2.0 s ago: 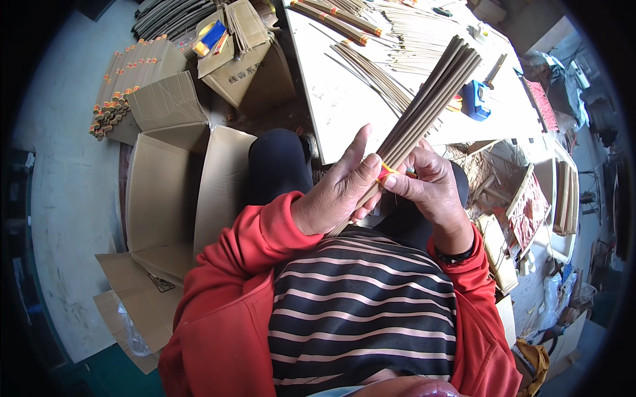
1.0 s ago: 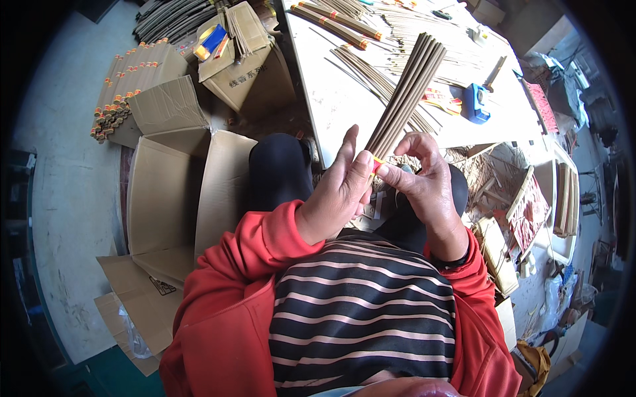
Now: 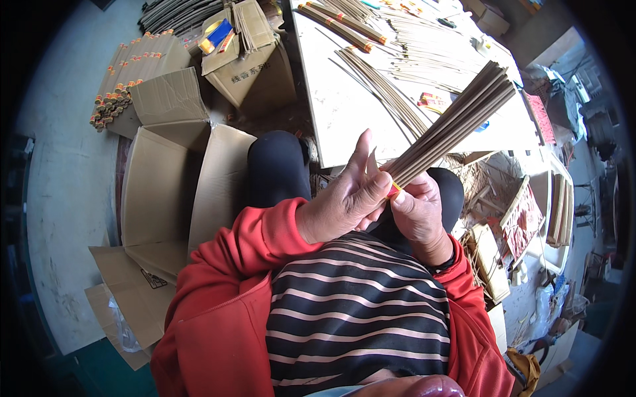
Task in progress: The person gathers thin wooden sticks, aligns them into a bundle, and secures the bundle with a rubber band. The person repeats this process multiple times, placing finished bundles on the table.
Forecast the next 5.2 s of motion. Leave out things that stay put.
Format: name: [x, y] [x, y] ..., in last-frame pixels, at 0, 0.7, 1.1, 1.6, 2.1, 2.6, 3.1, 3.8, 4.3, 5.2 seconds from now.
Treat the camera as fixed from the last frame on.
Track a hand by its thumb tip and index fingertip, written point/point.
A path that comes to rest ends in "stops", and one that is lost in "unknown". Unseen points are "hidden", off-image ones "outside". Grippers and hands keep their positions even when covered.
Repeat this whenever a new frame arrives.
bundle of thin brown sticks: [422, 154] [423, 158] [423, 163] [418, 159] [405, 150] [408, 153] [417, 150] [373, 117] [370, 93] [387, 96]
red and yellow paper label band: [394, 190] [395, 188] [398, 170] [394, 167] [387, 169] [389, 170] [400, 171] [375, 122] [370, 97] [361, 88]
left hand: [384, 178]/[370, 133] [390, 174]/[387, 208] [396, 172]/[395, 183] [392, 166]/[396, 145] [379, 157]/[378, 137] [384, 159]/[391, 170] [396, 158]/[394, 181] [361, 107]/[376, 132] [358, 85]/[374, 102] [393, 131]/[389, 130]
right hand: [398, 197]/[382, 168] [400, 202]/[390, 172] [404, 181]/[402, 162] [399, 178]/[399, 154] [390, 167]/[394, 152] [405, 161]/[414, 119] [432, 105]/[433, 125] [375, 131]/[382, 118] [371, 101]/[378, 86] [388, 60]/[380, 72]

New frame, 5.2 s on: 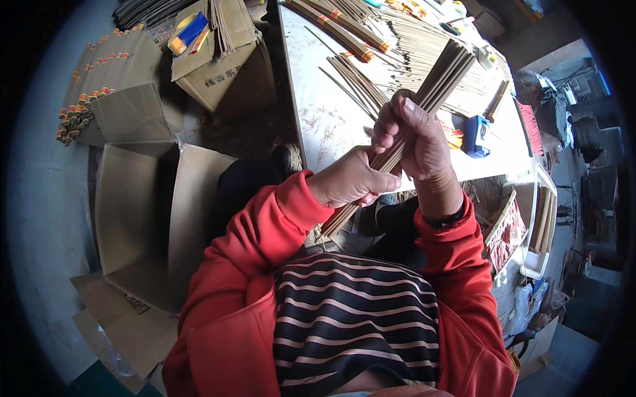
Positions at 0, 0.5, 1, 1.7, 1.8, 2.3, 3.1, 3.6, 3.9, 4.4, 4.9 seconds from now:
bundle of thin brown sticks: [399, 141] [409, 155] [393, 159] [371, 158] [371, 158] [346, 137] [366, 159] [381, 188] [382, 192] [388, 193] [389, 192]
red and yellow paper label band: [370, 132] [376, 149] [369, 144] [376, 139] [377, 138] [381, 135] [386, 167] [372, 205] [373, 205] stops
left hand: [400, 180]/[394, 177] [390, 180]/[388, 164] [380, 190]/[380, 172] [357, 169]/[363, 187] [354, 166]/[362, 185] [333, 151]/[346, 174] [354, 164]/[361, 185] [367, 205]/[379, 212] [362, 209]/[379, 219] [367, 208]/[385, 224] [362, 205]/[379, 222]
right hand: [409, 100]/[395, 112] [413, 112]/[418, 135] [399, 114]/[407, 141] [373, 111]/[381, 132] [372, 110]/[381, 131] [407, 76]/[388, 73] [397, 168]/[392, 176] [377, 210]/[383, 213] [376, 214]/[381, 215] [380, 215]/[384, 217] [380, 213]/[394, 211]

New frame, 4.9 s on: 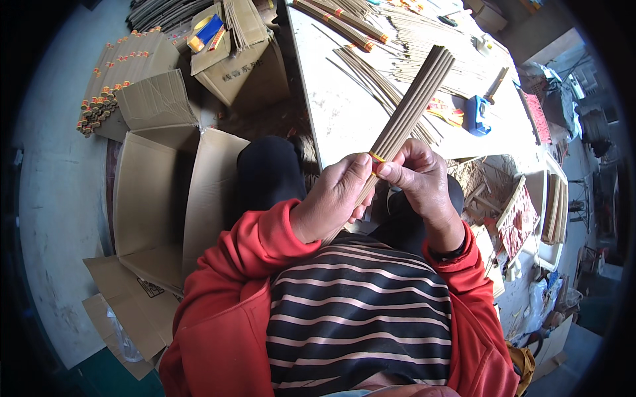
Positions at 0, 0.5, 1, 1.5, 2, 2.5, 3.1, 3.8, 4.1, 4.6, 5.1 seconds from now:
bundle of thin brown sticks: [388, 145] [389, 143] [407, 153] [419, 165] [423, 170] [409, 147] [410, 141] [408, 131] [402, 128] [401, 127] [412, 111]
red and yellow paper label band: [377, 162] [380, 159] [390, 172] [397, 184] [403, 191] [387, 154] [386, 161] [392, 163] [386, 151] [387, 146] [395, 135]
left hand: [362, 154]/[381, 176] [369, 163]/[377, 161] [381, 174]/[381, 142] [391, 176]/[397, 148] [389, 172]/[397, 204] [381, 161]/[387, 184] [385, 173]/[389, 138] [376, 168]/[388, 123] [376, 165]/[382, 119] [390, 176]/[389, 121] [392, 133]/[401, 147]
right hand: [380, 164]/[395, 166] [380, 170]/[384, 175] [396, 181]/[379, 167] [407, 198]/[388, 163] [407, 202]/[386, 144] [393, 160]/[393, 151] [399, 153]/[398, 139] [398, 137]/[398, 138] [395, 142]/[395, 130] [403, 149]/[401, 121] [404, 142]/[409, 125]

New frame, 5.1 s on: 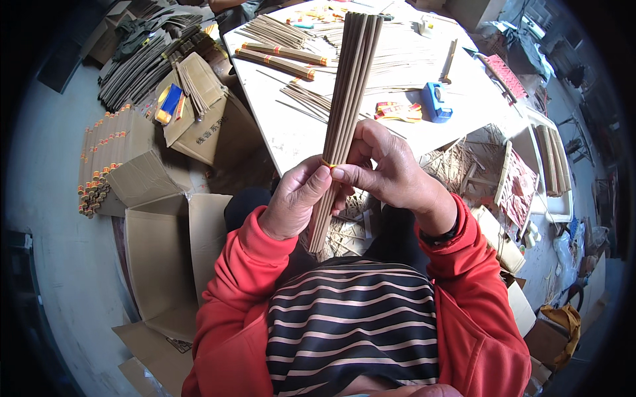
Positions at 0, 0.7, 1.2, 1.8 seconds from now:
bundle of thin brown sticks: [339, 137] [340, 117] [341, 124] hidden
red and yellow paper label band: [330, 166] [339, 138] [340, 140] hidden
left hand: [323, 166]/[344, 173] [331, 134]/[348, 139] [333, 137]/[350, 143] unknown
right hand: [338, 170]/[342, 151] [443, 106]/[447, 112] [449, 106]/[448, 109] [446, 117]/[445, 118]

